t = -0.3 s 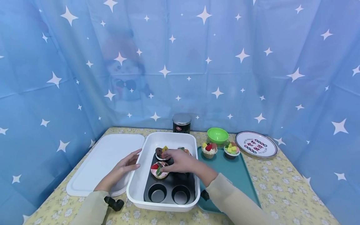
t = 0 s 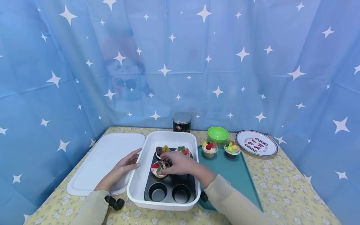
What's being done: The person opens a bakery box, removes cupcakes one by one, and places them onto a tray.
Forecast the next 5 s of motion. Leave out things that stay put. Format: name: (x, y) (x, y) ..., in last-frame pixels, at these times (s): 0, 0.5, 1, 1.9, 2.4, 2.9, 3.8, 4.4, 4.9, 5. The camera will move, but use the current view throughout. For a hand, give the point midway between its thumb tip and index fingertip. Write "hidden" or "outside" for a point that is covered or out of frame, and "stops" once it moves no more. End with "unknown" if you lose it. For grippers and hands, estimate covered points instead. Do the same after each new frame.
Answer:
pink frosted cupcake with strawberry: (160, 169) (161, 169) (160, 168) (160, 169) (160, 169) (160, 168) (160, 165) (169, 161) (178, 159) (180, 158)
right hand: (163, 166) (164, 169) (164, 169) (164, 169) (163, 170) (163, 170) (164, 166) (173, 162) (182, 160) (183, 160)

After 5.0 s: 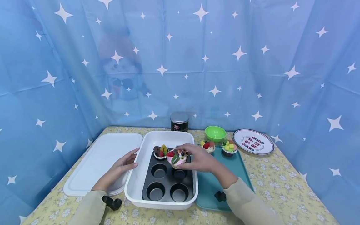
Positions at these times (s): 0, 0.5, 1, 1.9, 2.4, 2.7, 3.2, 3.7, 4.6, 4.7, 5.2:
pink frosted cupcake with strawberry: (177, 157) (187, 154) (197, 151) (208, 160) (208, 163) stops
right hand: (181, 159) (190, 155) (200, 151) (214, 158) (213, 161) (213, 162) (213, 163) (214, 162) (213, 155) (212, 155) (199, 153)

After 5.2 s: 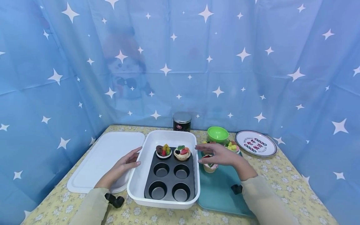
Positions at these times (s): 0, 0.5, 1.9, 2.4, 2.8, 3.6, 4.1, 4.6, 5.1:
cream cupcake with berries and green leaf: (182, 153) (182, 153) (181, 152) (181, 152) (180, 153) (180, 153) (180, 152) (180, 149) (187, 145)
right hand: (202, 153) (186, 153) (182, 152) (183, 152) (182, 153) (182, 153) (182, 153) (181, 150) (188, 145)

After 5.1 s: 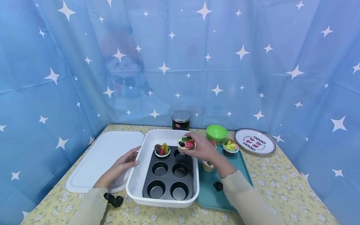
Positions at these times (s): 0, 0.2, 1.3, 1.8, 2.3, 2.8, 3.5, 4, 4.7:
cream cupcake with berries and green leaf: (186, 144) (190, 144) (215, 145) (229, 146) (231, 151) (230, 157) (229, 160) stops
right hand: (187, 144) (191, 144) (215, 144) (230, 144) (233, 148) (232, 153) (230, 158) stops

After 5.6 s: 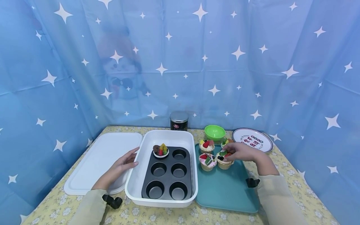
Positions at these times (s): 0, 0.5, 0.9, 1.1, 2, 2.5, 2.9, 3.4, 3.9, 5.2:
right hand: (227, 156) (221, 149) (205, 150) (196, 151) (168, 150) (166, 151) (165, 153) stops

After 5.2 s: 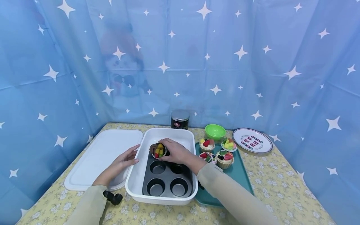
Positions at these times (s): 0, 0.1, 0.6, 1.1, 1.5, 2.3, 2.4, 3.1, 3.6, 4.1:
chocolate cupcake with mixed fruit: (158, 151) (159, 151) (158, 149) (159, 149) (159, 150) (162, 147) (163, 146) (171, 145) (179, 148) (187, 146)
right hand: (163, 150) (163, 151) (163, 150) (164, 150) (164, 150) (166, 148) (167, 147) (175, 147) (183, 150) (191, 148)

